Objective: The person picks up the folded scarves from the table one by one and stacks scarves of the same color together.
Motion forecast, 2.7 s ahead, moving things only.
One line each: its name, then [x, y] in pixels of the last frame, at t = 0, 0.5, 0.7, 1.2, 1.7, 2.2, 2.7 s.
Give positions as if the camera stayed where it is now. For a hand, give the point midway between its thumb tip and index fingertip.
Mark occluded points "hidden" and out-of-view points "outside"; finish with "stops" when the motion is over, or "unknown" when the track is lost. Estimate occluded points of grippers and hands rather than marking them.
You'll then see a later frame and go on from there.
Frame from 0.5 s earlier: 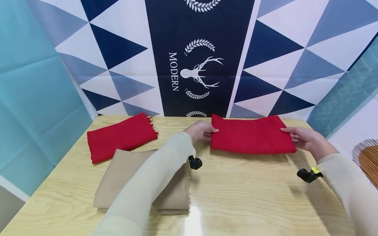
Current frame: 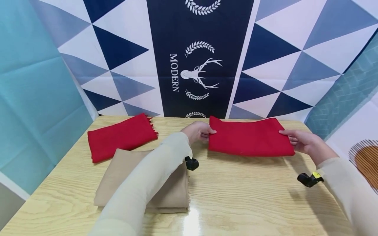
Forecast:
folded red scarf: [249, 138] [249, 139] [249, 139] [247, 139] [247, 142] [246, 143] [245, 146]
left hand: [222, 132] [221, 134] [221, 134] [220, 135] [218, 137] [216, 138] [215, 140]
right hand: [287, 131] [288, 132] [287, 132] [286, 133] [286, 134] [285, 136] [283, 138]

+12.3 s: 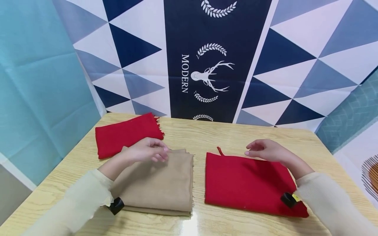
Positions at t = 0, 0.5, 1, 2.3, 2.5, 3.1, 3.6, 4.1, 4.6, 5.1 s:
folded red scarf with fringe: [129, 134] [129, 134] [129, 134] [130, 134] [132, 133] [140, 132] [151, 133] stops
left hand: [173, 151] [158, 146] [150, 136] [110, 139] [111, 138] [120, 131] [131, 130] [132, 132] stops
right hand: [252, 151] [240, 145] [224, 138] [205, 131] [205, 132] [205, 134] [197, 135] [191, 132] [186, 129] [185, 126]

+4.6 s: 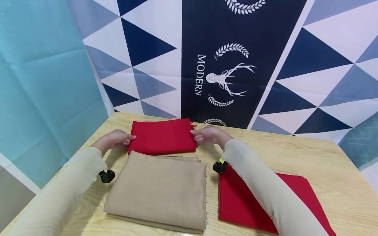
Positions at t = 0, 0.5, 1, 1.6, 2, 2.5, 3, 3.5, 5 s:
folded red scarf with fringe: [162, 137] [163, 137] [163, 136] [162, 137] [162, 137] [163, 137] [162, 137] [162, 136] [170, 134]
left hand: [141, 140] [141, 138] [142, 137] [142, 136] [141, 135] [142, 134] [144, 137] [144, 134] [148, 128]
right hand: [198, 134] [197, 131] [197, 130] [193, 132] [193, 131] [195, 131] [194, 132] [194, 131] [206, 128]

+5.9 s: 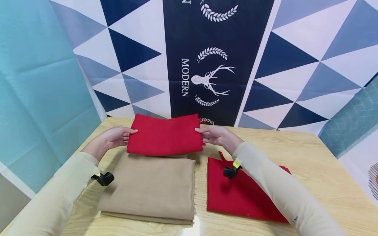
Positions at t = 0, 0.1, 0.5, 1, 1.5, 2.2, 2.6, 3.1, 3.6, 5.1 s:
folded red scarf with fringe: [165, 136] [166, 136] [168, 137] [169, 136] [172, 138] [176, 139] [177, 139] [180, 139] [183, 140] [192, 142]
left hand: [144, 131] [145, 131] [146, 131] [147, 131] [148, 132] [152, 132] [153, 132] [156, 132] [159, 132] [167, 133]
right hand: [202, 129] [203, 129] [204, 130] [206, 130] [209, 131] [213, 133] [215, 133] [218, 134] [222, 135] [231, 136]

